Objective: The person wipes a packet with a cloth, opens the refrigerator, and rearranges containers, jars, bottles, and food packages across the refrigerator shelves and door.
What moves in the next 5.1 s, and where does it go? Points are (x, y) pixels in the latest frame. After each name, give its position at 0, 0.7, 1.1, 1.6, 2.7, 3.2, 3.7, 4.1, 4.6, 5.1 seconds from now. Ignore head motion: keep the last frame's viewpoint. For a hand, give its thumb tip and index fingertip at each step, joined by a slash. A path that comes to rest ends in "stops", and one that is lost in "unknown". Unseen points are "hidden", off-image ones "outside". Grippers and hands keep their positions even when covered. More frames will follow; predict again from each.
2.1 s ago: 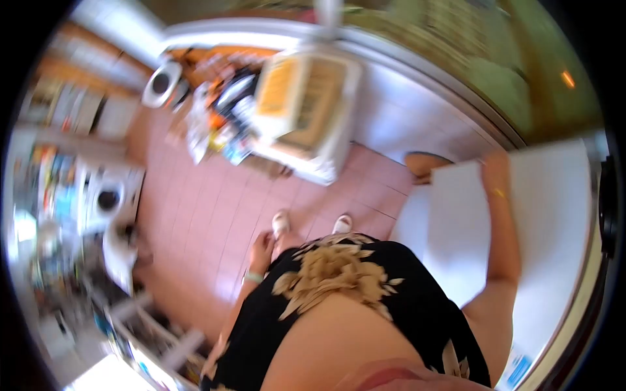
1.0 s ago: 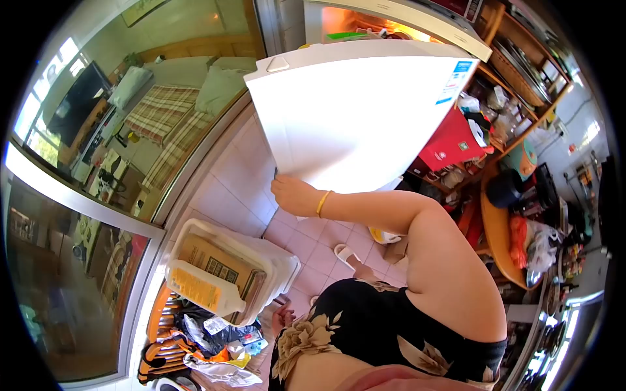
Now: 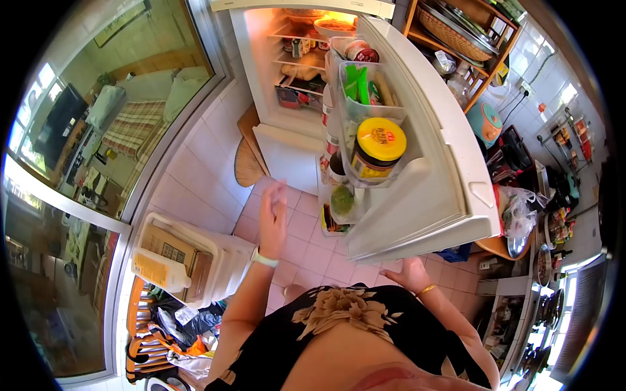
white refrigerator door: (406, 152) (340, 131) (278, 107) (284, 90) (277, 97) (274, 112) (371, 139) (432, 169) (427, 142) (394, 120)
clear container of green packets: (370, 92) (370, 92) (370, 92) (370, 92) (370, 92) (370, 92) (370, 92) (370, 92) (370, 92) (455, 114)
left hand: (285, 198)/(280, 183) (161, 234)/(174, 122) (174, 95)/(167, 79) (177, 41)/(181, 42) (171, 49)/(175, 48) (162, 99)/(161, 92) (330, 285)/(346, 253) (275, 243)/(269, 217) (300, 198)/(300, 176) (367, 80)/(368, 52)
right hand: (381, 274)/(392, 250) (336, 215)/(330, 190) (288, 93)/(275, 62) (337, 44)/(329, 25) (315, 55)/(306, 41) (313, 122)/(300, 96) (402, 235)/(408, 205) (501, 221)/(490, 207) (512, 198)/(511, 193) (468, 129)/(476, 115)

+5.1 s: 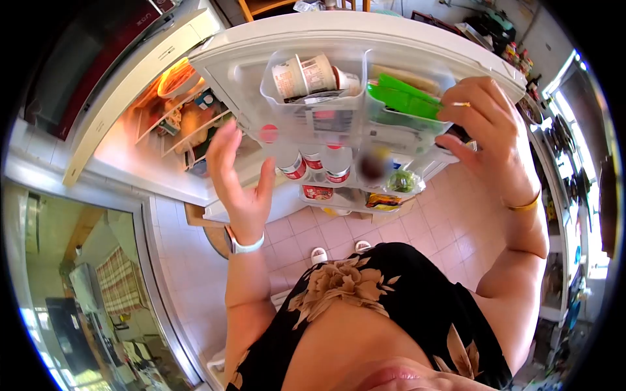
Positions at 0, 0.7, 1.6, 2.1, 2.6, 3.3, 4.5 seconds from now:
clear container of green packets: (406, 106) (448, 78) (353, 207) (349, 196) (349, 211) (324, 235) (330, 238)
left hand: (268, 153)/(237, 126) (286, 117)/(268, 87) (328, 210)/(335, 199) (321, 207)/(332, 203) (311, 224)/(317, 207) (305, 248)/(297, 209) (305, 254)/(303, 213)
right hand: (447, 138)/(452, 116) (455, 115)/(466, 110) (350, 225)/(355, 224) (357, 209)/(358, 203) (350, 230)/(355, 229) (322, 230)/(321, 221) (323, 218)/(323, 213)

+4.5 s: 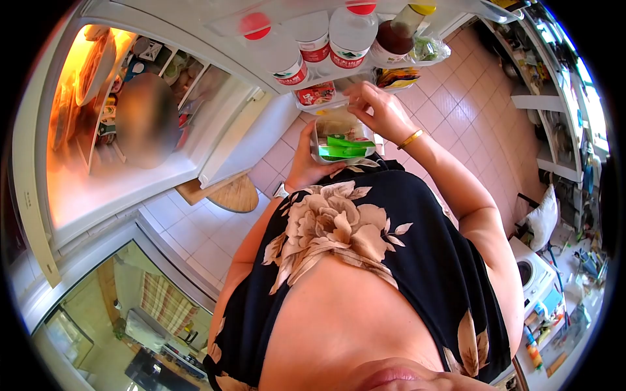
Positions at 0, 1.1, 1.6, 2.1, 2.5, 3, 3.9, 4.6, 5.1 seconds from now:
clear container of green packets: (343, 139) (345, 142) (340, 137) (345, 139) (348, 138) (359, 107) (355, 91) (360, 90) (360, 81)
left hand: (345, 166)/(318, 121) (343, 167)/(321, 122) (344, 161)/(319, 118) (346, 165)/(323, 120) (349, 164)/(328, 120) (352, 125)/(338, 87) (325, 120)/(328, 96) (345, 114)/(352, 99) (346, 95)/(353, 86)
right hand: (353, 114)/(350, 108) (351, 127)/(347, 119) (349, 144)/(346, 131) (353, 135)/(351, 120) (358, 157)/(348, 130) (375, 118)/(368, 88) (369, 86)/(363, 66) (368, 117)/(362, 105) (364, 110)/(359, 98)

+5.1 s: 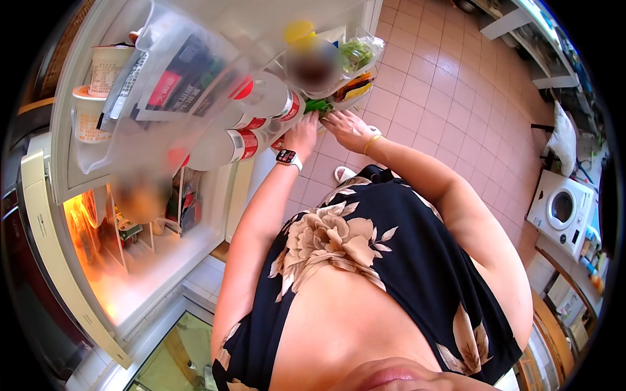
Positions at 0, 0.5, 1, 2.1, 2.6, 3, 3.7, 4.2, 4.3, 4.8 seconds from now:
clear container of cups and sachets: (152, 88) (152, 88) (152, 88) (142, 88) (162, 64) (156, 56) (106, 56) (314, 143) (331, 150) (330, 157)
left hand: (312, 124)/(315, 112) (305, 121)/(310, 113) (311, 131)/(313, 123) (137, 115)/(78, 120) (119, 95)/(91, 82) (122, 88)/(97, 64) (124, 122)/(45, 136) (342, 200)/(240, 137) (343, 197)/(267, 135) (340, 182)/(302, 135)
right hand: (335, 131)/(325, 122) (328, 120)/(325, 117) (328, 122)/(324, 119) (137, 74)/(112, 41) (153, 44)/(119, 43) (133, 44)/(110, 22) (150, 19)/outside (377, 166)/(367, 99) (381, 174)/(367, 109) (353, 175)/(342, 131)

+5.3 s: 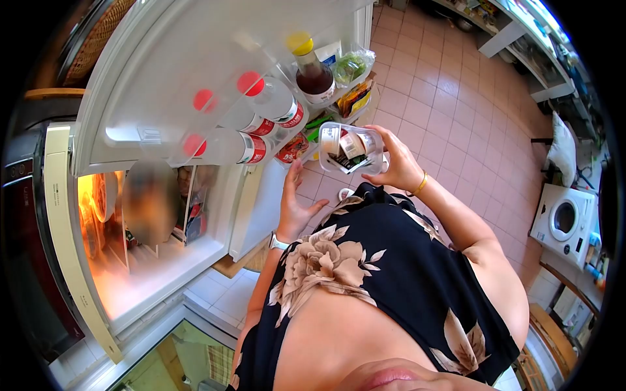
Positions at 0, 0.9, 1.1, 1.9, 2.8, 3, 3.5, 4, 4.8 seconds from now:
clear container of cups and sachets: (351, 150) (305, 185) (305, 187) (300, 184) (306, 190) (301, 191) (307, 193) (303, 194) (255, 256)
plastic-wrapped green vegetable: (350, 66) (345, 68) (337, 73) (356, 82) (148, 145) stops
dark sauce bottle with yellow cap: (312, 75) (312, 75) (312, 75) (312, 75) (312, 75) (312, 75) (293, 97) (316, 104) (231, 231)
left hand: (329, 203)/(296, 161) (324, 206)/(284, 177) (323, 208)/(278, 182) (318, 206)/(281, 179) (323, 213)/(283, 182) (319, 214)/(279, 183) (327, 214)/(288, 186) (321, 214)/(282, 190) (274, 257)/(247, 261)
right hand: (366, 176)/(368, 127) (364, 62)/(347, 44) (356, 77)/(337, 57) (367, 101)/(348, 63) (300, 115)/(287, 103) (327, 91)/(322, 66) (307, 118)/(299, 79) (325, 115)/(306, 80) (262, 225)/(224, 220)

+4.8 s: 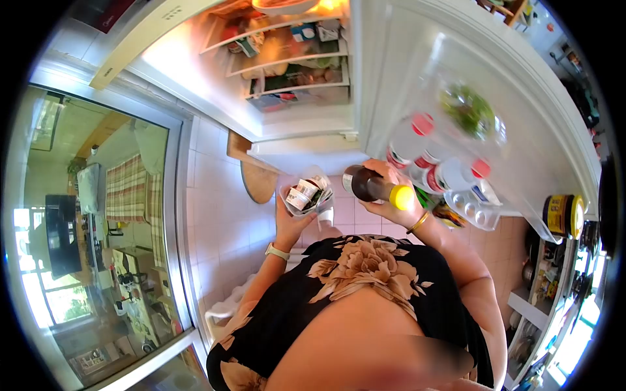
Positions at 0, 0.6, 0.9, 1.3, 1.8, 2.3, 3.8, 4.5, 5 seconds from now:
clear container of cups and sachets: (305, 194) (245, 163) (242, 175) (228, 178) (237, 185) (241, 184) (309, 157) (443, 242) (429, 246)
dark sauce bottle with yellow cap: (372, 186) (236, 61) (217, 50) (252, 67) (280, 41) (273, 44) (294, 35) stops
left hand: (316, 214)/(292, 186) (253, 180)/(235, 158) (251, 190)/(231, 170) (238, 189)/(222, 172) (245, 195)/(226, 177) (247, 194)/(233, 179) (305, 179)/(313, 136) (417, 259)/(437, 210) (412, 266)/(433, 225)
right hand: (367, 202)/(368, 168) (226, 83)/(238, 56) (208, 57)/(220, 36) (235, 79)/(254, 62) (261, 47)/(283, 31) (276, 47)/(294, 39) (377, 194)/(385, 209) (440, 278)/(480, 237) (496, 216)/(509, 201)

